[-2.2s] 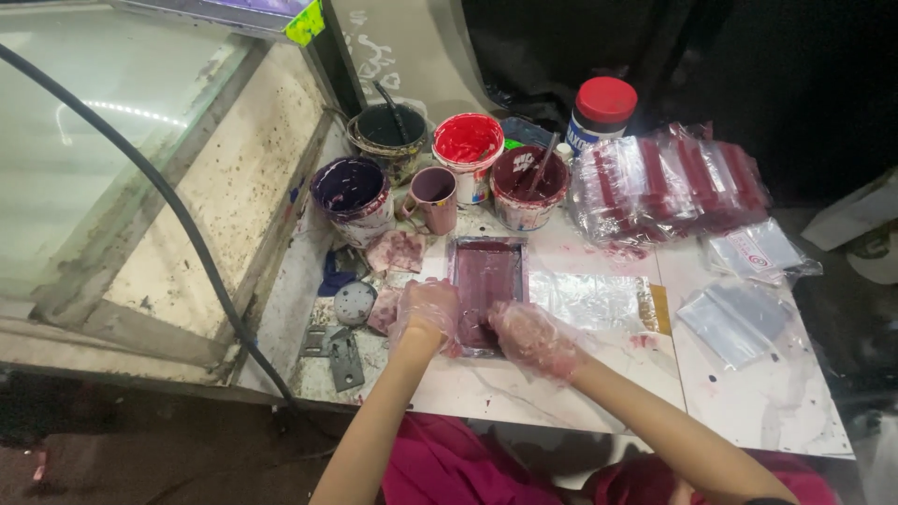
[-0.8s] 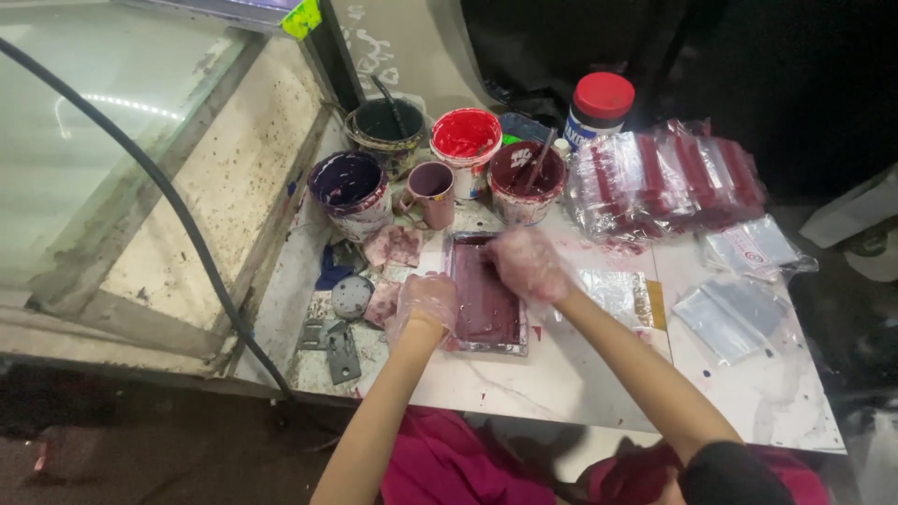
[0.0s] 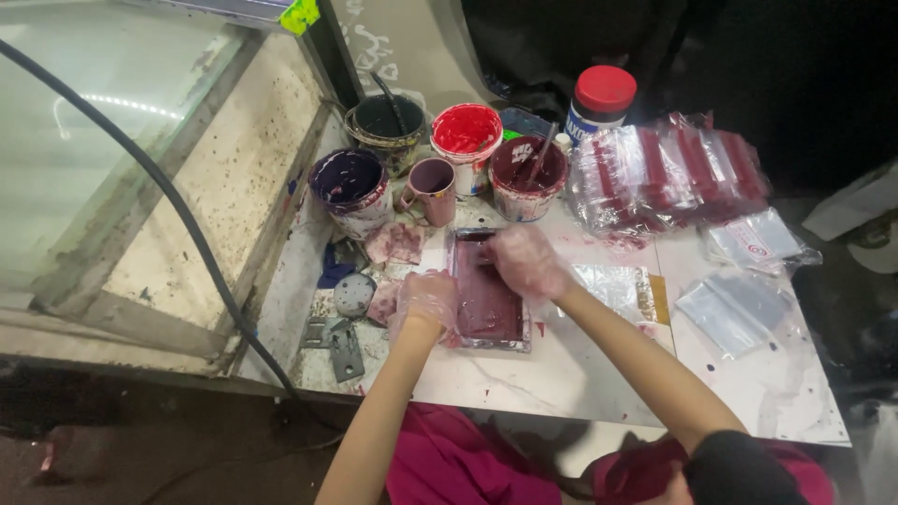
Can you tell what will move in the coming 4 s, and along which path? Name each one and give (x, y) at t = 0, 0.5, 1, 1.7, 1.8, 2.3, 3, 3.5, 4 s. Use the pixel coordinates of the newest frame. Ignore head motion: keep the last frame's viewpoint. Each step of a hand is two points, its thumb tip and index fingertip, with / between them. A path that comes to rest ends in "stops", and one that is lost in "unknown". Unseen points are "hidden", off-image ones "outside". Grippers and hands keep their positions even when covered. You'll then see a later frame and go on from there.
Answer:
small orange squeegee: (484, 254) (485, 321) (491, 280) (468, 303) (475, 309) (496, 273) (486, 318) (482, 289) (486, 247)
right hand: (492, 262)/(495, 267) (495, 323)/(499, 329) (493, 281)/(502, 287) (478, 309)/(479, 321) (491, 316)/(488, 326) (497, 283)/(498, 286) (487, 317)/(487, 322) (494, 282)/(498, 282) (492, 250)/(496, 256)

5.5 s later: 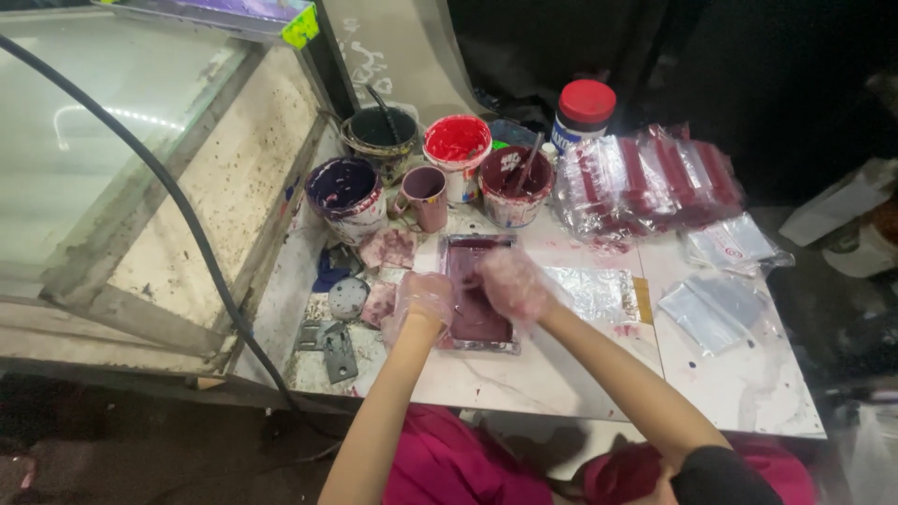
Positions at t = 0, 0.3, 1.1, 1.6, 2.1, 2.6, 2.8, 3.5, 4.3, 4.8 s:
small ink-covered printing screen: (478, 292) (481, 293) (482, 292) (478, 288) (476, 292) (473, 292) (472, 291) (471, 288) (419, 294) (501, 293)
small orange squeegee: (474, 279) (481, 259) (477, 257) (474, 329) (474, 336) (474, 336) (474, 336) (474, 336) (416, 349) (507, 343)
left hand: (437, 291)/(440, 297) (438, 294)/(440, 298) (441, 294)/(443, 298) (441, 290)/(438, 297) (420, 311)/(414, 292) (435, 286)/(426, 294) (436, 291)/(427, 297) (430, 296)/(422, 298) (376, 302)/(371, 305) (465, 295)/(460, 298)
right hand: (482, 286)/(483, 286) (478, 255)/(490, 253) (484, 251)/(488, 257) (471, 342)/(477, 335) (608, 274)/(566, 261) (603, 275)/(561, 262) (600, 277)/(559, 262) (597, 278)/(557, 263) (605, 278)/(562, 262) (632, 290)/(578, 270)

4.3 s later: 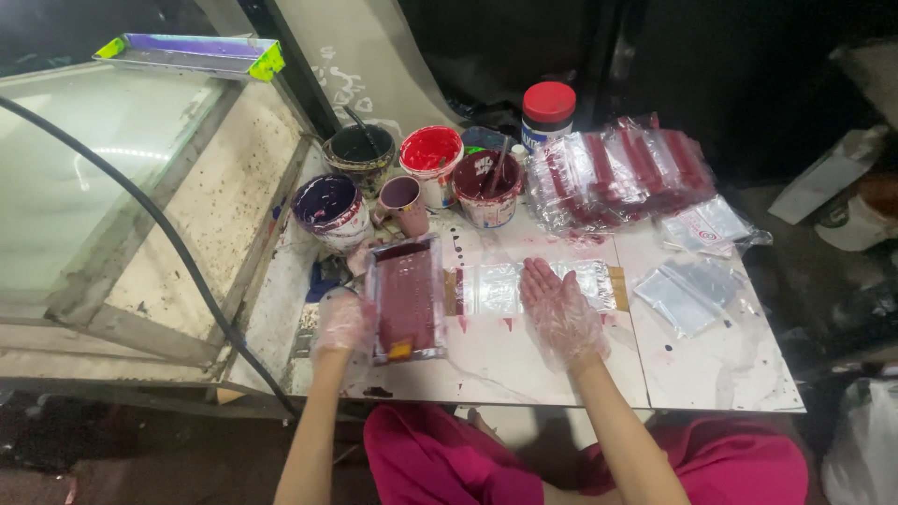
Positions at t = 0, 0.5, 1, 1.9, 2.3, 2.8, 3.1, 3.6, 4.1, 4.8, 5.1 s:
small ink-covered printing screen: (407, 299) (489, 292) stops
small orange squeegee: (400, 349) (489, 339) (495, 338) (495, 338) (496, 336) (493, 320) (479, 295) (499, 330) (526, 311) (506, 271) (505, 266)
left hand: (366, 308)/(362, 312) (453, 296)/(449, 300) (453, 298)/(449, 303) (466, 293)/(450, 301) (470, 348)/(462, 295) (479, 350)/(462, 289) (482, 350)/(464, 287) (482, 350)/(464, 287) (468, 297)/(466, 301) (465, 295)/(460, 302) (461, 295)/(458, 303)
right hand: (577, 269)/(538, 257) (596, 277)/(549, 263) (579, 274)/(539, 265) (581, 271)/(555, 262) (490, 355)/(493, 330) (496, 319)/(498, 318) (477, 297)/(468, 300) (506, 333)/(499, 333) (539, 309)/(527, 322) (500, 266)/(502, 265) (505, 263)/(504, 260)

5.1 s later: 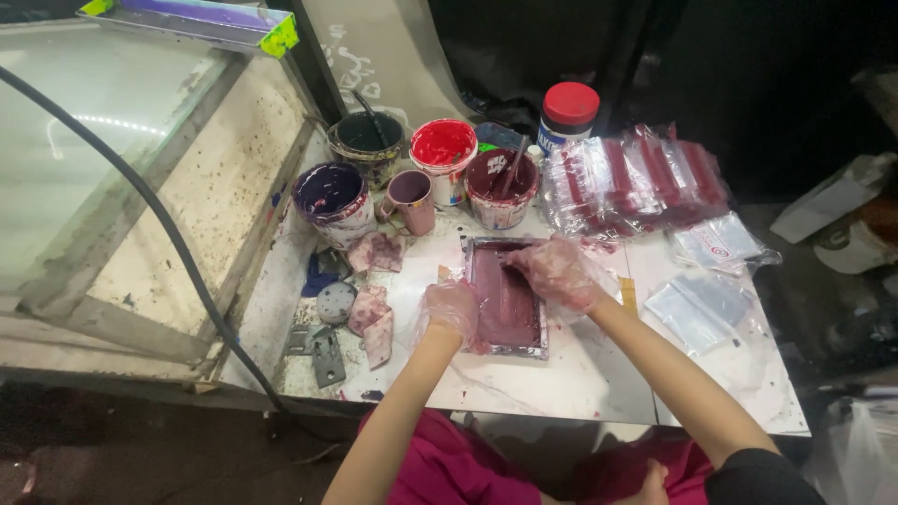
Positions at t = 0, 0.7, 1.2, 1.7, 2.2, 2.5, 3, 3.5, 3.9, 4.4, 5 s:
small orange squeegee: (511, 267) (523, 301) (522, 333) (528, 323) (507, 272) (508, 270) (513, 259) (506, 333) (501, 260) (513, 295) (510, 340)
right hand: (514, 265)/(512, 261) (537, 274)/(546, 293) (559, 328)/(562, 337) (519, 330)/(521, 326) (513, 272)/(508, 269) (515, 274)/(509, 274) (519, 262)/(516, 262) (520, 331)/(510, 320) (506, 261)/(506, 265) (510, 302)/(514, 313) (522, 343)/(507, 329)

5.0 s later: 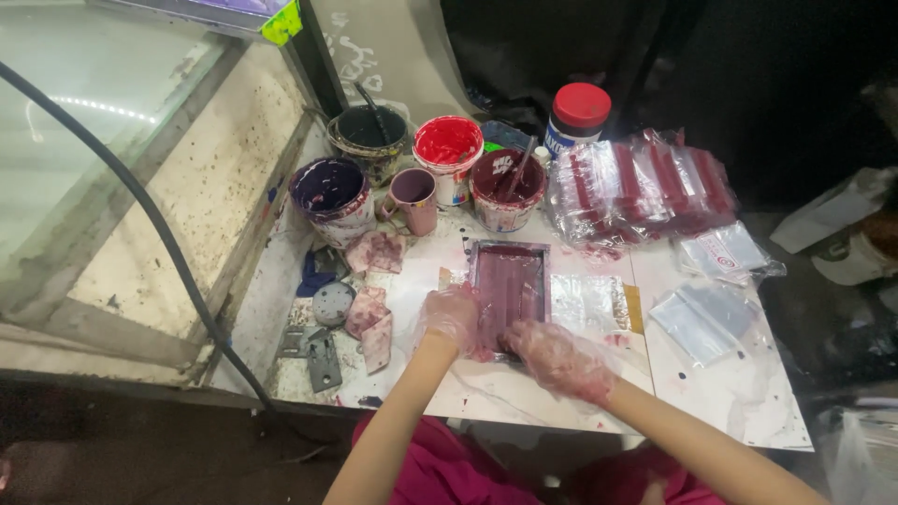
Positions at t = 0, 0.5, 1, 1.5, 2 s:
small orange squeegee: (507, 342) (510, 272) (507, 287) (508, 345) (513, 258)
right hand: (522, 348)/(506, 334) (512, 283)/(512, 282) (509, 291)/(511, 297) (509, 336)/(505, 330) (512, 259)/(515, 264)

